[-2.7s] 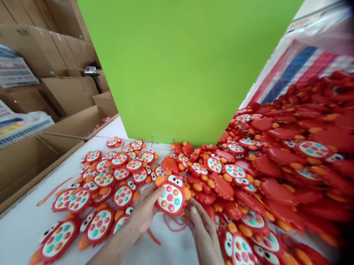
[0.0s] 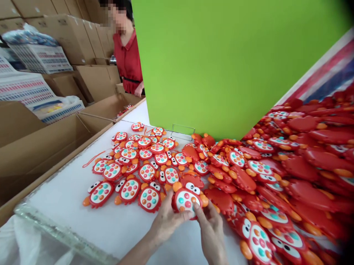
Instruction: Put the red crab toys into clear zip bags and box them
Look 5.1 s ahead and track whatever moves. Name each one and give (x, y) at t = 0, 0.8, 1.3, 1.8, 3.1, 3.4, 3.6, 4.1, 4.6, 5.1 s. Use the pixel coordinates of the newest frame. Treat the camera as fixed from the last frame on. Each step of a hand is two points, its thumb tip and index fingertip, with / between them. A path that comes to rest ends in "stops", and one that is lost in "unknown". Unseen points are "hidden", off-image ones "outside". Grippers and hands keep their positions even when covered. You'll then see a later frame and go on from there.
red crab toy: (188, 202) (189, 216) (166, 182) (152, 161) (154, 166) stops
red crab toy: hidden (219, 199) (219, 199) (219, 199) (184, 203) (185, 217) (185, 206) (180, 206) (165, 189) (153, 165)
left hand: (191, 211)/(185, 190) (184, 220)/(180, 202) unknown
right hand: (195, 202)/(195, 196) (189, 207)/(195, 197) (194, 225)/(199, 208) (203, 230)/(205, 216) (197, 209)/(193, 200) (194, 206)/(197, 198) (194, 204)/(193, 199) (194, 207)/(190, 203) (185, 197)/(182, 192) (191, 155)/(189, 151)

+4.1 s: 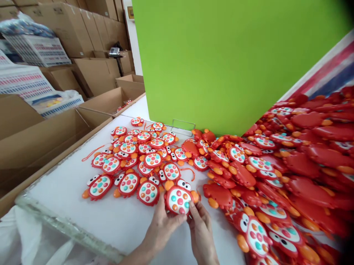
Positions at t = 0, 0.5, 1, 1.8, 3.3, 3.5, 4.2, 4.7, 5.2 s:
red crab toy: (179, 200) (164, 183) (152, 159) (152, 159) hidden hidden hidden hidden hidden
red crab toy: (190, 148) (190, 148) (191, 144) (184, 197) (150, 158) (137, 144) (146, 147) stops
red crab toy: hidden hidden (181, 154) (181, 154) (181, 154) (181, 154) (179, 175) (185, 208) (182, 215)
left hand: (183, 208)/(174, 185) (161, 179)/(160, 176) (148, 165)/(151, 164) (183, 201)/(183, 186) (147, 160)/(145, 158) (140, 151)/(140, 151) (173, 177)/(175, 177) (190, 215)/(184, 197) (179, 212)/(175, 199)
right hand: (192, 201)/(189, 197) (184, 191)/(181, 186) (191, 150)/(189, 146) (193, 187)/(189, 188) (184, 182)/(185, 176) (184, 164)/(184, 160) (189, 172)/(188, 172) (197, 205)/(192, 200) (197, 212)/(192, 202)

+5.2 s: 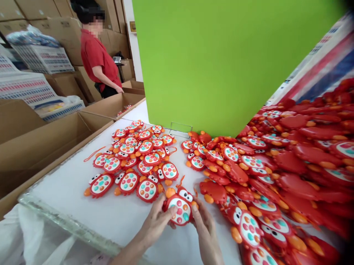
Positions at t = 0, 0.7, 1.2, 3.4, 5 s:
red crab toy: (179, 210) (151, 159) stops
red crab toy: (200, 149) (199, 145) (183, 163) (138, 151) (138, 151)
red crab toy: (197, 162) (197, 162) hidden (193, 162) (189, 218)
left hand: (176, 205)/(173, 195) (155, 166)/(156, 166) (184, 179)/(176, 161) (159, 173)/(160, 172) (180, 202)/(181, 202)
right hand: (192, 205)/(189, 197) (188, 146)/(191, 141) (190, 152)/(187, 151) (188, 160)/(189, 156) (200, 210)/(199, 201)

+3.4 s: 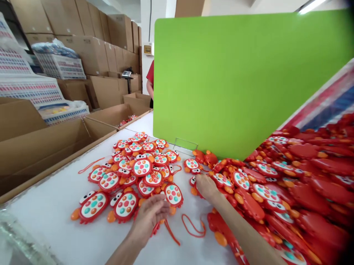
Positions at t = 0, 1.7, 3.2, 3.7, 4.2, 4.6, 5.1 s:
red crab toy: (200, 185) outside (164, 172) (154, 179) stops
red crab toy: hidden (212, 185) (202, 177) (186, 226) (192, 255) (186, 262) outside
left hand: (165, 199)/(165, 197) (189, 244)/(189, 241) (151, 181)/(152, 179) (179, 214)/(178, 208) (194, 253)/(183, 227) (190, 264)/(177, 224) (175, 244)/(171, 225)
right hand: (193, 182)/(195, 178) (216, 259)/(210, 242) (197, 178)/(198, 169) (190, 230)/(189, 205) (201, 235)/(197, 224) (198, 253)/(191, 240) (196, 255)/(191, 238)

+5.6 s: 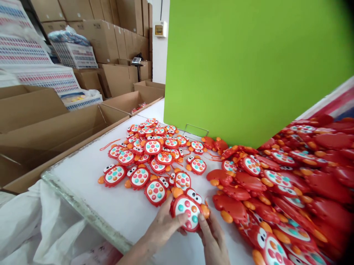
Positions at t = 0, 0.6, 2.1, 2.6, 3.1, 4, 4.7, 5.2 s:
red crab toy: (187, 212) (189, 209) (160, 130) hidden hidden hidden hidden hidden
red crab toy: (197, 146) (197, 146) (196, 145) (191, 168) (200, 208) (195, 231) (153, 174) (154, 177)
red crab toy: (220, 177) (220, 177) (220, 177) (220, 177) (220, 177) (220, 177) (219, 177) (205, 196)
left hand: (186, 212)/(179, 192) (190, 217)/(185, 193) (161, 139)/(164, 137) (186, 160)/(190, 161) (198, 212)/(185, 188) (185, 228)/(177, 206) (157, 185)/(160, 183) (184, 194)/(187, 191)
right hand: (202, 212)/(201, 202) (197, 214)/(202, 198) (192, 143)/(194, 141) (200, 173)/(193, 164) (211, 215)/(209, 204) (200, 231)/(201, 208) (219, 183)/(210, 173) (214, 187)/(209, 192)

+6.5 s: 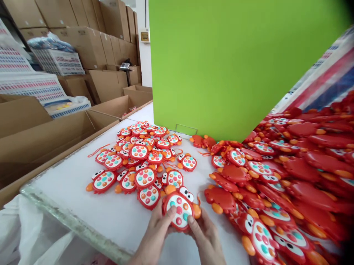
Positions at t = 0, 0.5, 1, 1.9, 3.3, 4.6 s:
red crab toy: (179, 211) (155, 149) (155, 157) stops
red crab toy: (223, 183) (223, 183) (227, 179) (190, 208) (146, 138) (149, 143)
red crab toy: (220, 199) (220, 199) (220, 199) (220, 199) (217, 200) (188, 212)
left hand: (172, 204)/(170, 193) (151, 152)/(151, 151) (175, 181)/(174, 181) (194, 211)/(189, 196) (141, 141)/(142, 140) (191, 216)/(182, 196)
right hand: (190, 215)/(187, 204) (215, 209)/(215, 199) (225, 172)/(220, 165) (204, 204)/(200, 200) (217, 205)/(219, 193) (200, 215)/(194, 207)

